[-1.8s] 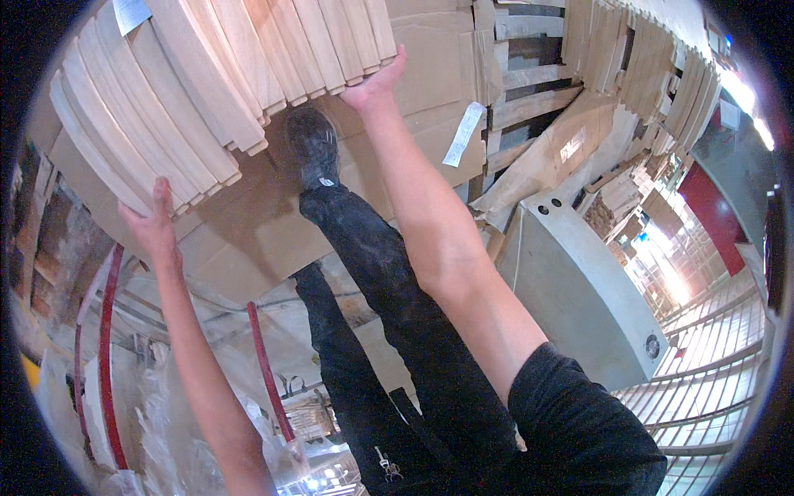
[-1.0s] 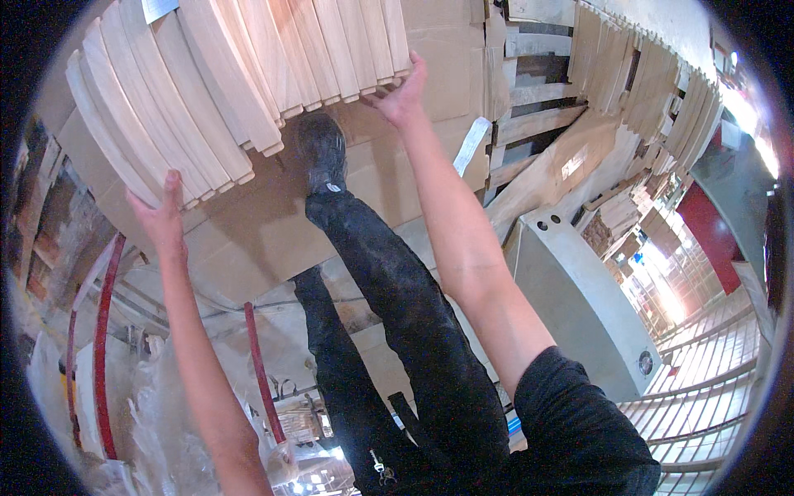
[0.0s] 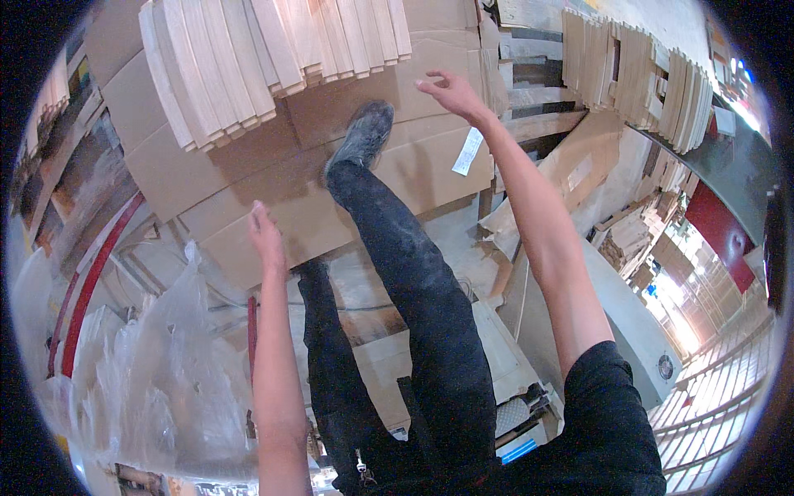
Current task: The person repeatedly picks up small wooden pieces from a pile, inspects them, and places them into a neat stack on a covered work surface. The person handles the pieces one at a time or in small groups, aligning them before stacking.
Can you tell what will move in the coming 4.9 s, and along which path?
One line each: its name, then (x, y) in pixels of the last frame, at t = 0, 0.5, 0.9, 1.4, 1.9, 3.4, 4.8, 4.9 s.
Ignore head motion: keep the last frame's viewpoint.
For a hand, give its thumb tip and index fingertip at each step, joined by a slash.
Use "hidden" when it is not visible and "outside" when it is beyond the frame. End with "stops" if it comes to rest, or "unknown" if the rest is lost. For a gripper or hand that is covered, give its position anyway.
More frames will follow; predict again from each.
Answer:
large bundle of wooden slats: (372, 31) (372, 31) (372, 31) (368, 8) (368, 13) (388, 8) (405, 14) (407, 16)
left hand: (258, 203)/(257, 202) (263, 191)/(263, 187) (338, 85)/(339, 93) (356, 60)/(350, 67) (358, 61)/(355, 68) (372, 47)/(352, 57) (374, 29)/(370, 36) (376, 29)/(370, 37)
right hand: (416, 85)/(429, 77) (404, 107)/(418, 96) (395, 47)/(416, 42) (375, 45)/(384, 40) (378, 49)/(389, 41) (419, 2)/(406, 13) (440, 26)/(411, 41) (442, 26)/(412, 40)

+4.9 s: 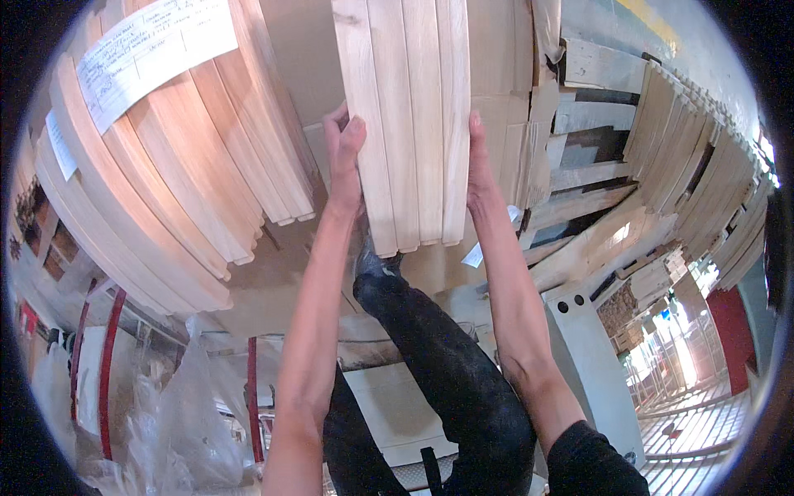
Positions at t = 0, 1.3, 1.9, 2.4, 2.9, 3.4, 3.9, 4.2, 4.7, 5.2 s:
large bundle of wooden slats: (406, 109) outside (138, 480) (137, 475) (142, 477) outside stops
small bundle of wooden slats: hidden hidden hidden hidden hidden hidden (288, 107) (287, 139) (315, 120) (373, 73)
left hand: (356, 122)/(359, 110) outside (146, 487)/(143, 460) (139, 477)/(139, 450) (143, 475)/(132, 452) outside (316, 463)/(305, 453) (337, 456)/(328, 445) (343, 454)/(335, 442) (364, 450)/(353, 439)
right hand: (472, 110)/(426, 111) outside/(135, 495) (108, 471)/(96, 443) (102, 470)/(98, 442) (114, 466)/(113, 448) (221, 462)/(217, 433) (321, 194)/(349, 167) (277, 167)/(301, 141) (316, 144)/(322, 129) (388, 95)/(391, 96)

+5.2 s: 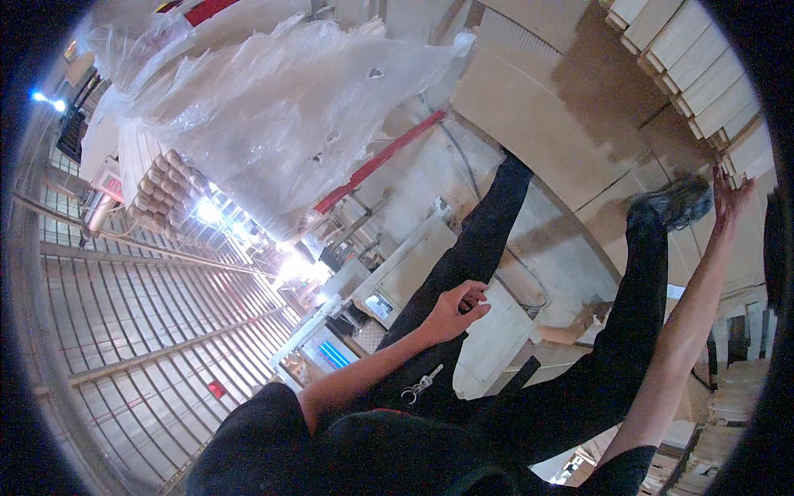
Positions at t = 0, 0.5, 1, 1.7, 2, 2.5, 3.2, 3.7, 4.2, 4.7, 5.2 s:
small bundle of wooden slats: (751, 151) hidden (712, 203) (713, 293) outside (191, 246) (173, 127) (174, 133) (167, 143) (175, 144) (177, 136)
left hand: (487, 307)/(487, 287) (489, 296)/(488, 276) (567, 279)/(572, 257) (718, 294)/(725, 268) outside (185, 221)/(186, 199) (181, 125)/(188, 99) (190, 121)/(214, 99) (160, 169)/(168, 146) (177, 167)/(189, 139) (171, 164)/(185, 144)
right hand: (748, 171)/(739, 165) (758, 179)/(745, 165) (693, 267)/(683, 258) (625, 343)/(658, 331) (449, 459)/(550, 474) (206, 292)/(178, 259) (160, 130)/(170, 87) (162, 142)/(169, 89) (154, 146)/(130, 117) (161, 159)/(134, 137) (158, 153)/(133, 132)

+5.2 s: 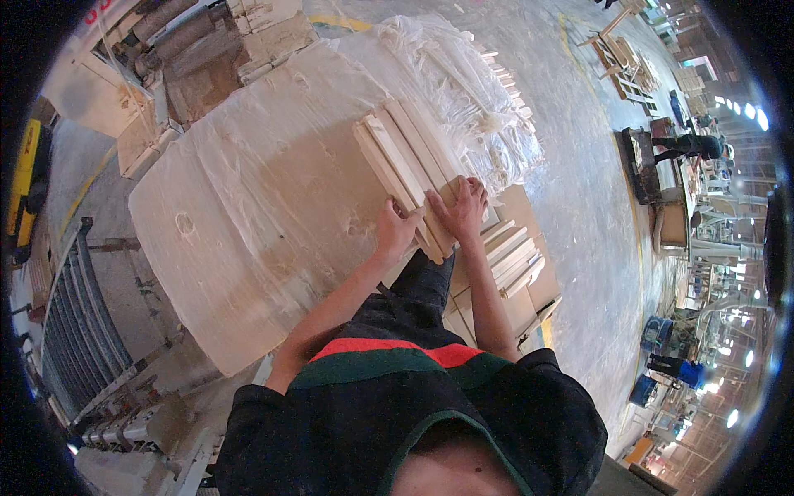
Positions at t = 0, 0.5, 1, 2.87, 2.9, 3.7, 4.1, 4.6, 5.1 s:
small bundle of wooden slats: (399, 184) (390, 187) (365, 195) (340, 277) (340, 278) (337, 272) (340, 275) (335, 273) (332, 267)
left hand: (422, 208)/(406, 201) (405, 196)/(389, 197) (372, 204)/(379, 200) (366, 294)/(334, 240) (366, 296)/(330, 241) (365, 300)/(320, 241) (367, 314)/(325, 247) (363, 323)/(301, 255) (342, 292)/(277, 250)
right hand: (432, 194)/(461, 179) (416, 213)/(439, 193) (396, 217)/(412, 197) (343, 294)/(331, 232) (343, 295)/(333, 231) (342, 293)/(337, 226) (345, 297)/(336, 237) (344, 297)/(336, 241) (341, 288)/(342, 237)

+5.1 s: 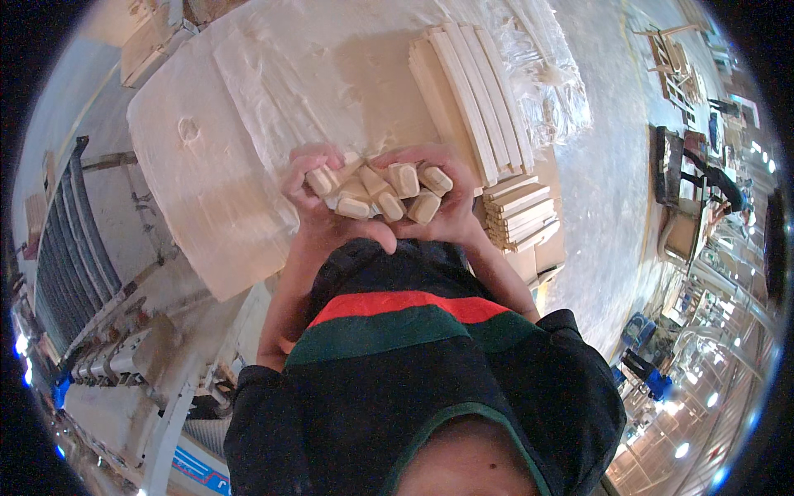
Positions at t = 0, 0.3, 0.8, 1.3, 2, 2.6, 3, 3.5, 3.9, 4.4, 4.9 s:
small bundle of wooden slats: (378, 192) (370, 181) (311, 171) (304, 174) (289, 218) (291, 225) (287, 217) (270, 226) (269, 225) (271, 228) (278, 227)
wooden slat: hidden hidden hidden (365, 162) (380, 108) (411, 133) (370, 175) (306, 199) (311, 207) (311, 209) (324, 213)
wooden slat: hidden hidden (410, 122) (327, 113) (327, 113) (327, 113) (327, 113) (327, 113) (327, 113) (348, 121) (184, 189)
pair of wooden slats: hidden hidden (382, 127) (330, 111) stops
left hand: (386, 224)/(308, 161) (379, 217)/(302, 169) (366, 182)/(317, 148) (373, 177)/(323, 154) (350, 192)/(314, 179) (352, 213)/(325, 184) (346, 206)/(322, 171) (323, 220)/(286, 177) (329, 217)/(297, 187) (330, 218)/(304, 185) (334, 224)/(315, 185)
right hand: (382, 219)/(398, 157) (381, 201)/(402, 147) (344, 61)/(378, 33) (349, 186)/(356, 157) (387, 162)/(420, 141) (422, 140)/(408, 117) (359, 194)/(340, 150) (324, 206)/(299, 165) (383, 146)/(400, 117) (383, 164)/(398, 145) (369, 154)/(341, 157)

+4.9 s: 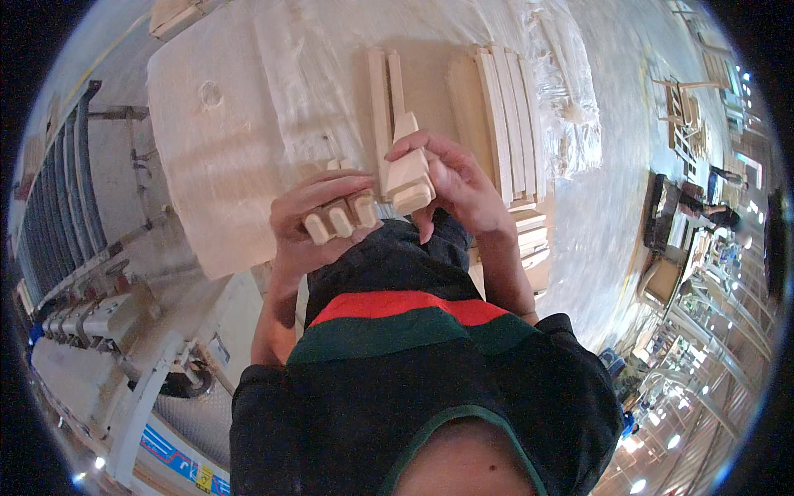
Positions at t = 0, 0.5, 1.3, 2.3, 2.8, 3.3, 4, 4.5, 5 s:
small bundle of wooden slats: (339, 217) (303, 225) (256, 228) (221, 150) (203, 178) (203, 210) stops
wooden slat: (363, 208) (336, 217) hidden hidden hidden hidden hidden hidden hidden
wooden slat: (407, 167) (340, 198) hidden hidden hidden hidden hidden hidden hidden
pair of wooden slats: (386, 109) (386, 109) (386, 109) (386, 109) (383, 123) (366, 111) (400, 196) (305, 135) (325, 163)
left hand: (370, 221)/(362, 179) (355, 226)/(336, 186) (342, 248)/(349, 223) (278, 192)/(237, 196) (238, 214)/(199, 225) (307, 156)/(283, 134) (394, 209)/(384, 158) (234, 73)/(230, 74) (285, 79)/(311, 79)
right hand: (434, 162)/(393, 157) (370, 169)/(343, 180) (300, 149)/(283, 171) (245, 171)/(272, 162) (384, 124)/(425, 111) (368, 144)/(390, 113) (384, 193)/(375, 157) (357, 184)/(349, 137) (324, 96)/(310, 134)

